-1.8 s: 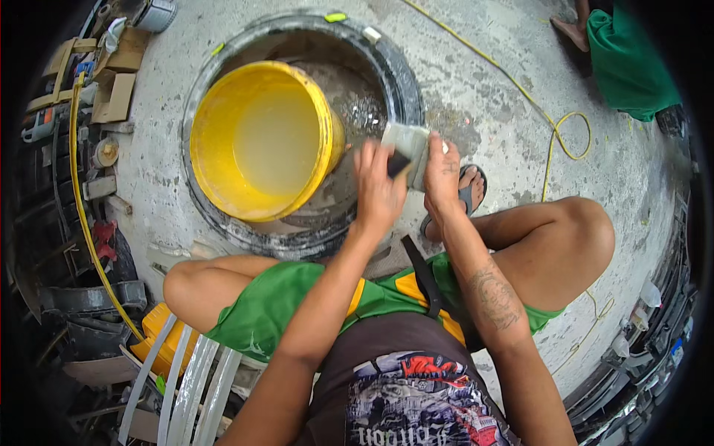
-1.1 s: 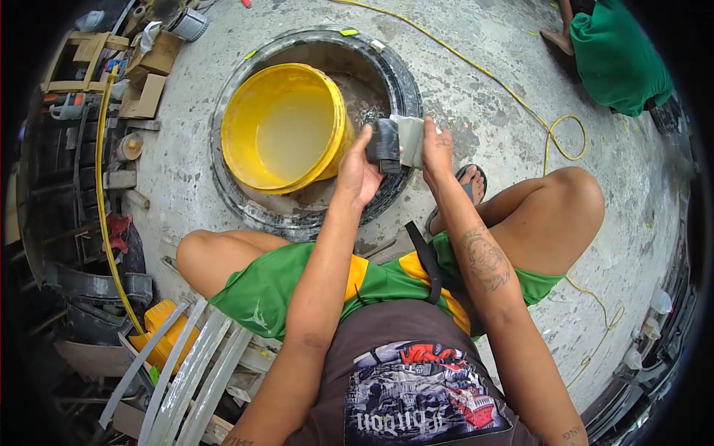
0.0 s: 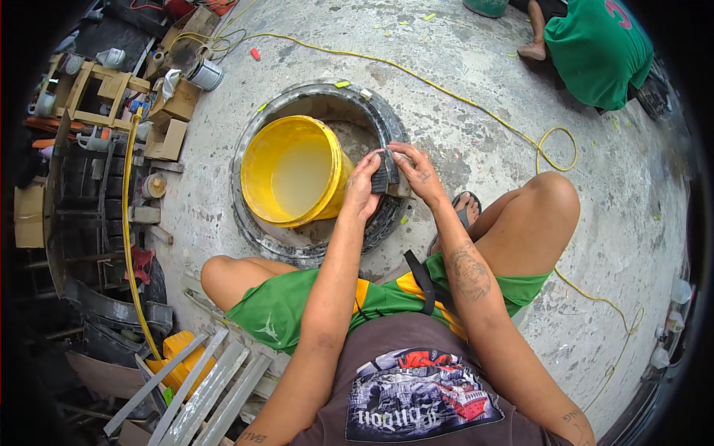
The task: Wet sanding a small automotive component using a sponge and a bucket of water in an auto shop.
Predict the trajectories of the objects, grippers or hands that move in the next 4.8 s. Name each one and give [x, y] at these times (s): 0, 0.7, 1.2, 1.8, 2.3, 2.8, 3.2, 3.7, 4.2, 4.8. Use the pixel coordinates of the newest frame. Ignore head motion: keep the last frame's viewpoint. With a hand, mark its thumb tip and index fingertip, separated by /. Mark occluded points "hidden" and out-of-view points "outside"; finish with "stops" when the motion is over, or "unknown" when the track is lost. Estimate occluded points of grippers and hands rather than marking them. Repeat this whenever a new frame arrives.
black sandpaper-wrapped sanding sponge: [384, 171] [377, 160] [377, 166] [374, 161] [375, 150] [378, 178] [394, 176] [391, 186] [385, 152] [395, 161]
left hand: [374, 155]/[381, 149] [358, 141]/[349, 128] [371, 149]/[370, 139] [372, 148]/[373, 138] [383, 140]/[366, 129] [384, 171]/[373, 176] [400, 177]/[390, 179] [398, 180]/[391, 180] [391, 152]/[384, 153] [400, 164]/[393, 164]
right hand: [394, 157]/[390, 149] [393, 151]/[392, 150] [385, 160]/[386, 154] [387, 154]/[388, 152] [396, 151]/[393, 147] [414, 153]/[425, 153] [422, 161]/[415, 167] [421, 165]/[418, 175] stops

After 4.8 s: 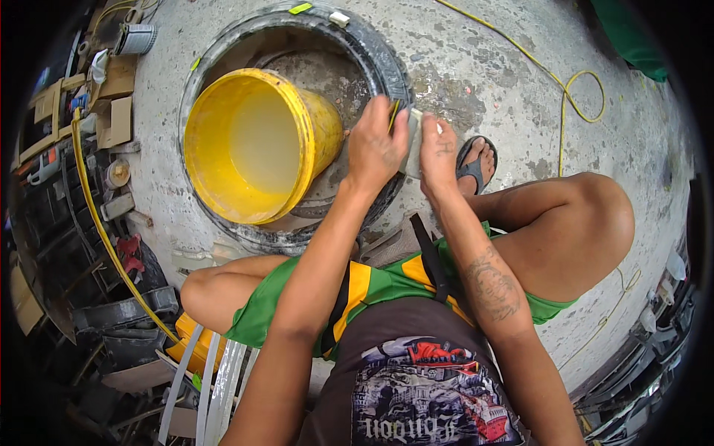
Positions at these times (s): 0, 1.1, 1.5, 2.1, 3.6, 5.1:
small grey automotive panel piece: [413, 143] [399, 133] [408, 137] [408, 138] [409, 125] [387, 135]
black sandpaper-wrapped sanding sponge: [394, 115] [393, 150] [399, 117] [397, 106] [407, 122] [389, 164]
left hand: [402, 119]/[390, 119] [401, 147]/[390, 146] [402, 121]/[394, 120] [400, 109]/[393, 104] [415, 119]/[405, 118] [400, 156]/[389, 158]

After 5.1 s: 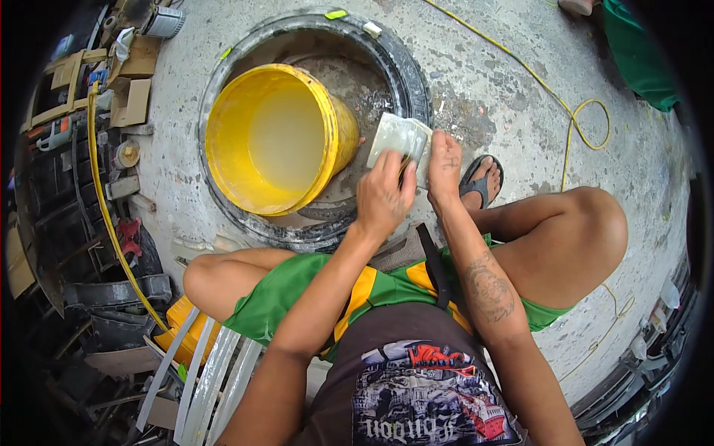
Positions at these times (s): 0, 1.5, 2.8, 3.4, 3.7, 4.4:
black sandpaper-wrapped sanding sponge: [403, 171] [405, 153] [404, 146] [398, 168] [377, 127] [399, 143]
left hand: [414, 163]/[403, 165] [416, 145]/[405, 147] [415, 142]/[404, 144] [411, 163]/[401, 158] [390, 119]/[378, 121] [407, 139]/[399, 138]

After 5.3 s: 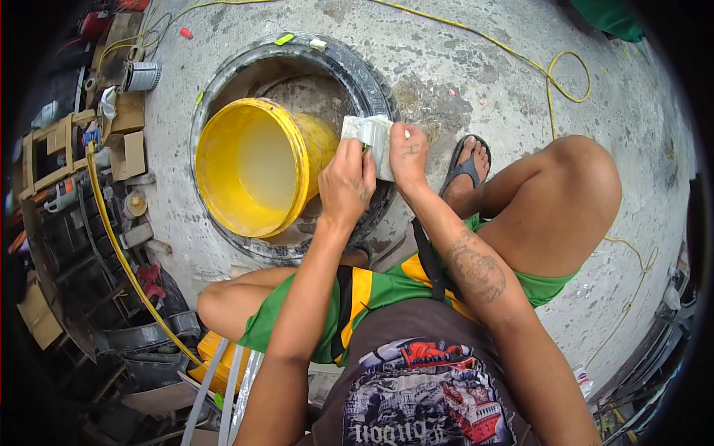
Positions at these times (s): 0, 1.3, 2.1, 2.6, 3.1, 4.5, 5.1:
small grey automotive panel piece: [370, 140] [381, 142] [374, 144] [372, 142] [372, 142] [377, 133] [382, 129]
black sandpaper-wrapped sanding sponge: [365, 155] [362, 120] [368, 183] [334, 147] [357, 176] [371, 145] [374, 128]
left hand: [371, 144]/[363, 145] [370, 123]/[359, 125] [373, 166]/[365, 167] [347, 144]/[339, 144] [363, 172]/[354, 172] [379, 144]/[370, 149] [382, 139]/[371, 144]

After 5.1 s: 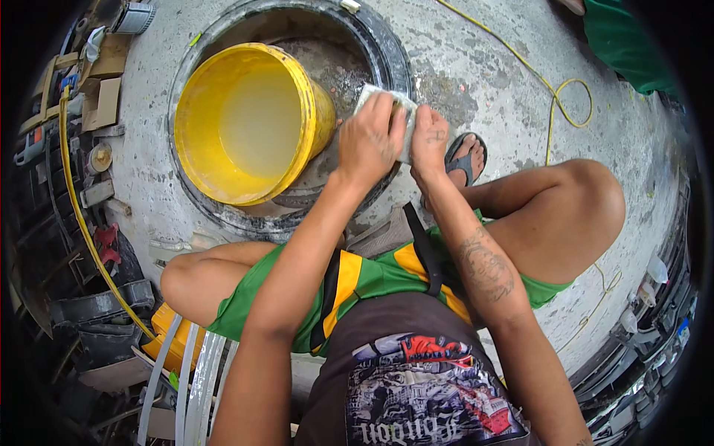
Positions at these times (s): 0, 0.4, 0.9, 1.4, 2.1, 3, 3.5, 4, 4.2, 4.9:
small grey automotive panel piece: [392, 115] [387, 117] [397, 125] [382, 122] [380, 121] [378, 123] [377, 122] [401, 125] [405, 122] [399, 125]
black sandpaper-wrapped sanding sponge: [394, 111] [386, 127] [390, 103] [296, 83] [248, 127] [377, 145] [347, 149] [381, 148] [388, 103] [358, 101]
left hand: [400, 124]/[387, 127] [395, 122]/[385, 123] [393, 116]/[384, 115] [319, 70]/[307, 77] [261, 112]/[246, 114] [386, 134]/[380, 128] [356, 140]/[343, 132] [387, 146]/[377, 141] [391, 123]/[383, 120] [371, 101]/[360, 100]
right hand: [421, 108]/[409, 118] [417, 108]/[406, 117] [417, 105]/[408, 110] [421, 105]/[413, 112] [417, 104]/[407, 113] [415, 106]/[409, 114] [417, 101]/[409, 111] [418, 105]/[424, 113] [415, 103]/[425, 110] [417, 103]/[435, 111]

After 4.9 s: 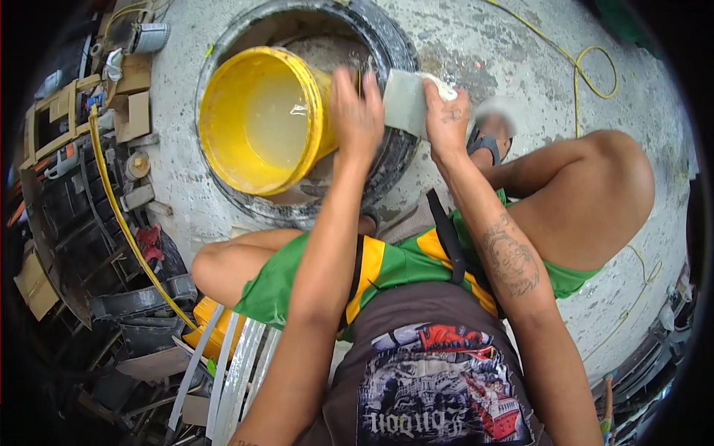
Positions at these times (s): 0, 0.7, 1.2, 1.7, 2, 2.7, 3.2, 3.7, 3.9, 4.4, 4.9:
small grey automotive panel piece: [409, 103] [414, 101] [409, 97] [408, 100] [407, 98] [336, 70] [312, 107] [270, 92] [304, 95] [375, 100] [400, 100]
black sandpaper-wrapped sanding sponge: [359, 83] [385, 81] [379, 75] [358, 102] [388, 116] [169, 159] [141, 184] [139, 163] [161, 149] [222, 184] [237, 163]
left hand: [372, 81]/[361, 81] [402, 81]/[392, 78] [393, 81]/[381, 78] [377, 90]/[364, 93] [398, 110]/[384, 107] [165, 140]/[159, 147] [147, 182]/[145, 189] [141, 160]/[139, 167] [164, 140]/[157, 144] [223, 166]/[216, 163] [235, 146]/[227, 149]
right hand: [422, 78]/[447, 85] [423, 82]/[440, 90] [422, 77]/[437, 86] [427, 79]/[445, 87] [424, 77]/[441, 84] [342, 40]/[362, 35] [306, 103]/[306, 82] [278, 97]/[277, 76] [312, 116]/[307, 80] [385, 115]/[379, 94] [409, 105]/[420, 79]

